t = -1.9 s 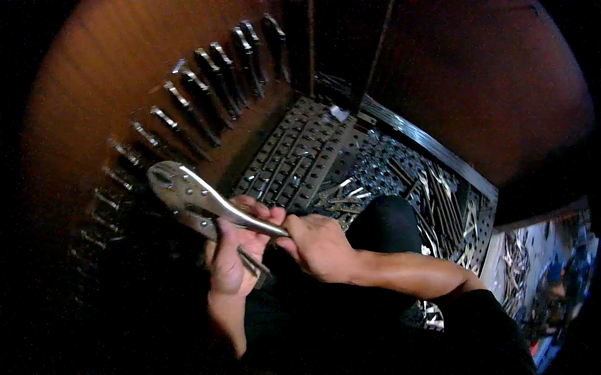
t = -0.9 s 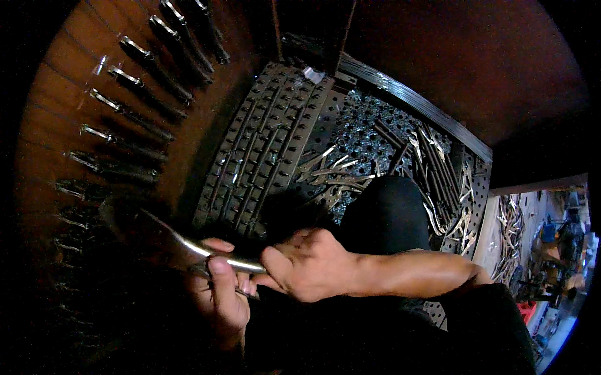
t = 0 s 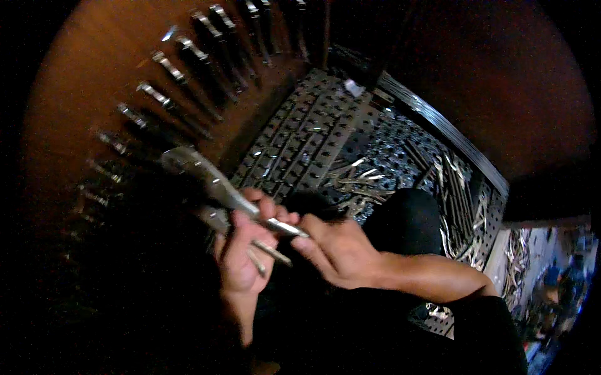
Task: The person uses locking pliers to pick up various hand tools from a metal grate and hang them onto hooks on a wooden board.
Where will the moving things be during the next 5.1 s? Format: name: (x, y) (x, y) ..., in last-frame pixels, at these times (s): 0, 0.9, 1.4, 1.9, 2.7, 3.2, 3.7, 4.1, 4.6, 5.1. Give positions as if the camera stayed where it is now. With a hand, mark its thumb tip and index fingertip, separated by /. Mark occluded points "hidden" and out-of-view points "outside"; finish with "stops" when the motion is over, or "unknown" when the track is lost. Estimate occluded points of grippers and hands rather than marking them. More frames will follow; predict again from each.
silver locking pliers: (225, 202) (249, 194) (259, 198) (265, 199) (254, 167) (292, 187) (310, 189) (308, 189) (304, 195) (232, 199)
silver locking pliers: hidden (347, 179) (347, 179) hidden hidden (395, 166) (360, 147) (354, 143) (351, 157) (395, 173)
left hand: (237, 214)/(257, 190) (260, 192)/(263, 191) (269, 199)/(272, 200) (276, 202)/(277, 197) (286, 200)/(286, 193) (305, 204)/(289, 186) (320, 210)/(322, 189) (313, 217)/(315, 194) (312, 215)/(313, 204) (232, 206)/(228, 188)
right hand: (298, 247)/(308, 238) (392, 230)/(398, 220) (368, 203)/(371, 192) (338, 181)/(336, 171) (377, 178)/(386, 171) (389, 172)/(387, 163) (364, 167)/(345, 147) (374, 169)/(349, 143) (378, 168)/(352, 138) (396, 177)/(403, 163)

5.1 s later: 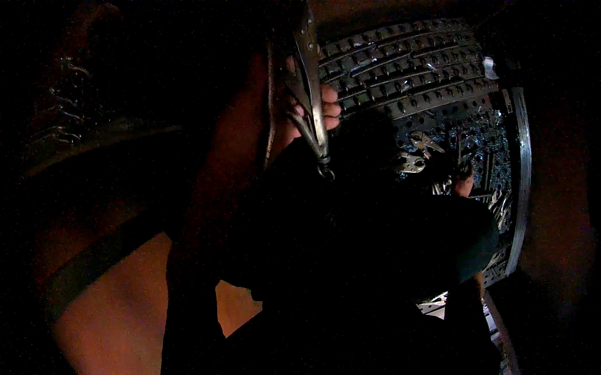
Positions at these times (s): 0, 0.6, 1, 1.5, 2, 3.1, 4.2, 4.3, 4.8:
silver locking pliers: (302, 84) (487, 60) (545, 88) (512, 82) (508, 82) (499, 76) outside outside hidden
silver locking pliers: (455, 164) (462, 153) (462, 153) (462, 153) (462, 153) (462, 153) hidden hidden hidden
left hand: (300, 95)/(305, 68) (514, 101)/(490, 44) (568, 116)/(550, 50) unknown
right hand: (454, 168)/(468, 161) (474, 161)/(483, 97) (502, 124)/(524, 90) (486, 119)/(504, 87) (484, 122)/(497, 85) (477, 121)/(489, 85) (503, 28)/(501, 0) (504, 29)/outside (509, 30)/outside

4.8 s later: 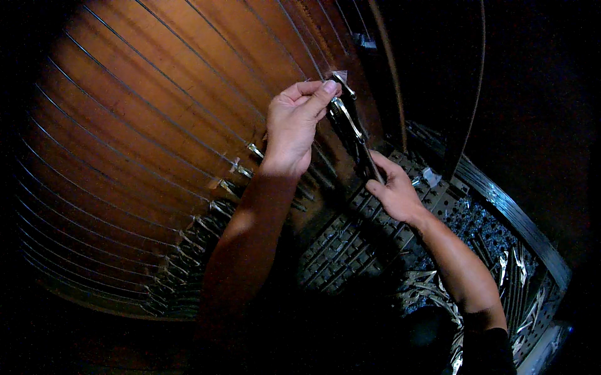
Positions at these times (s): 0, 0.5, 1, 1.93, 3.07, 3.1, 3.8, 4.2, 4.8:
silver locking pliers: (358, 141) (356, 141) (356, 143) hidden (360, 123) (357, 124) (338, 100) (350, 100) (353, 91)
thin wire with tape tab: (336, 77) (337, 78) (336, 79) hidden (344, 81) (339, 78) (332, 66) (329, 61) (324, 54)
left hand: (329, 83)/(331, 86) (329, 85)/(331, 86) (330, 87)/(328, 87) (369, 159)/(352, 134) (385, 136)/(368, 131) (388, 134)/(369, 129) (368, 115)/(351, 116) (373, 140)/(349, 124) (374, 290)/(360, 249)
right hand: (367, 184)/(360, 152) (366, 187)/(358, 152) (364, 186)/(358, 152) (356, 175)/(357, 153) (387, 174)/(401, 148) (402, 174)/(416, 154) (437, 295)/(445, 285) (446, 279)/(452, 268) (446, 262)/(449, 253)

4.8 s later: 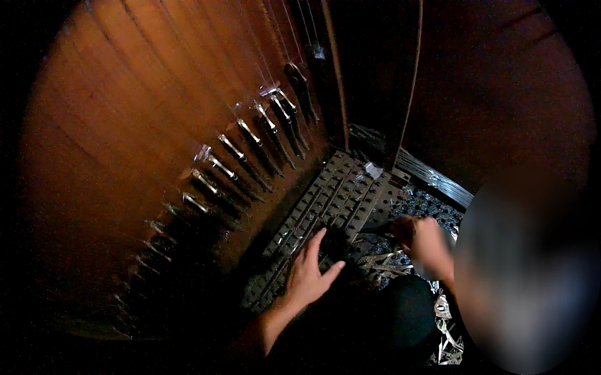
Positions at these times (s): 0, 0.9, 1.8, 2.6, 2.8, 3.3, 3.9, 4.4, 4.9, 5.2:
silver locking pliers: (399, 230) (262, 253) (251, 252) (256, 237) (262, 238) (236, 270) (236, 277) (273, 271) (282, 274) (282, 273)
left hand: (342, 264)/(321, 229) (252, 278)/(292, 241) (257, 257)/(276, 277) (278, 278)/(279, 275) (281, 288)/(281, 268) (243, 275)/(256, 243) (228, 285)/(232, 253) (283, 278)/(281, 266) (293, 279)/(292, 274) (292, 286)/(295, 278)
right hand: (401, 233)/(402, 225) (315, 276)/(326, 277) (288, 305)/(298, 274) (306, 278)/(321, 278) (315, 278)/(328, 280) (280, 296)/(279, 292) (284, 311)/(279, 279) (391, 278)/(392, 277) (365, 266)/(374, 257) (366, 280)/(372, 277)

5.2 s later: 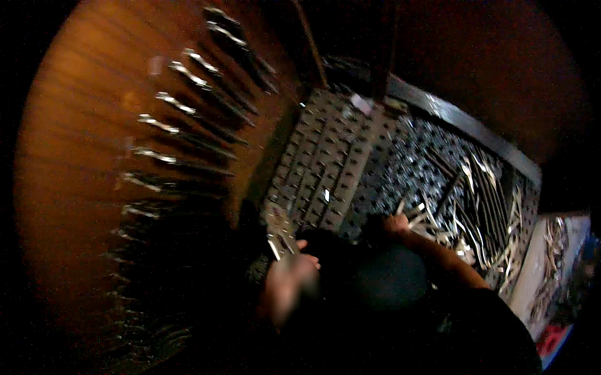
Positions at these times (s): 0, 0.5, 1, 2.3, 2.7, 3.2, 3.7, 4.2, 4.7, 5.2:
silver locking pliers: (284, 246) (286, 230) (285, 231) (314, 236) (309, 233) (311, 235) (319, 206) (359, 103) (351, 79) (363, 86)
silver locking pliers: (399, 214) (410, 217) hidden (356, 215) (333, 213) (381, 201) (407, 197) hidden hidden hidden
left hand: (297, 260)/(300, 247) (303, 257)/(307, 245) (298, 262)/(306, 246) (332, 254)/(329, 218) (320, 254)/(319, 239) (320, 247)/(332, 243) (319, 203)/(327, 190) (380, 106)/(351, 106) (376, 83)/(347, 75) outside
right hand: (379, 228)/(385, 223) (396, 216)/(403, 224) (407, 207)/(409, 203) (372, 211)/(357, 193) (389, 207)/(359, 184) (407, 204)/(390, 177) (403, 201)/(407, 183) (372, 178)/(377, 127) (355, 150)/(345, 114) (366, 143)/(363, 107)

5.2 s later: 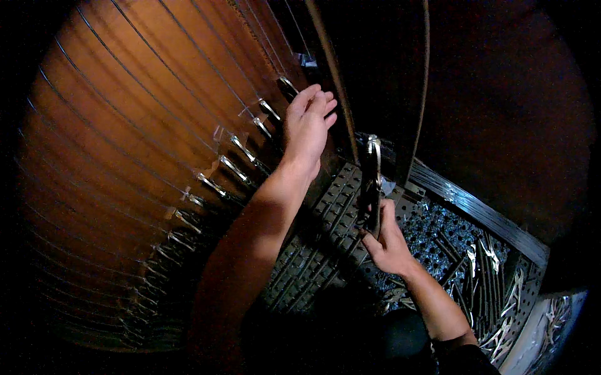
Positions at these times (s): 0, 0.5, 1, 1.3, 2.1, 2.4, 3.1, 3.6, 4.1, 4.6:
silver locking pliers: (374, 186) (389, 190) (380, 196) (377, 191) (331, 145) (326, 137) (330, 138) (329, 141) (321, 144) (334, 150)
thin wire with tape tab: (300, 58) (293, 75) (290, 72) (296, 72) (306, 77) (313, 83) (316, 90) (315, 98) (299, 100) hidden
left hand: (321, 92)/(320, 89) (306, 82)/(280, 87) (298, 75)/(287, 73) (300, 73)/(297, 75) (299, 81)/(302, 80) (306, 86)/(309, 86) (310, 92)/(314, 90) (350, 145)/(327, 128) (334, 153)/(326, 146) (356, 136)/(320, 118)
right hand: (367, 234)/(370, 203) (371, 241)/(381, 196) (364, 237)/(378, 198) (365, 226)/(373, 193) (333, 171)/(336, 153) (329, 162)/(332, 144) (330, 164)/(334, 146) (329, 166)/(335, 146) (318, 170)/(322, 160) (374, 182)/(379, 169)

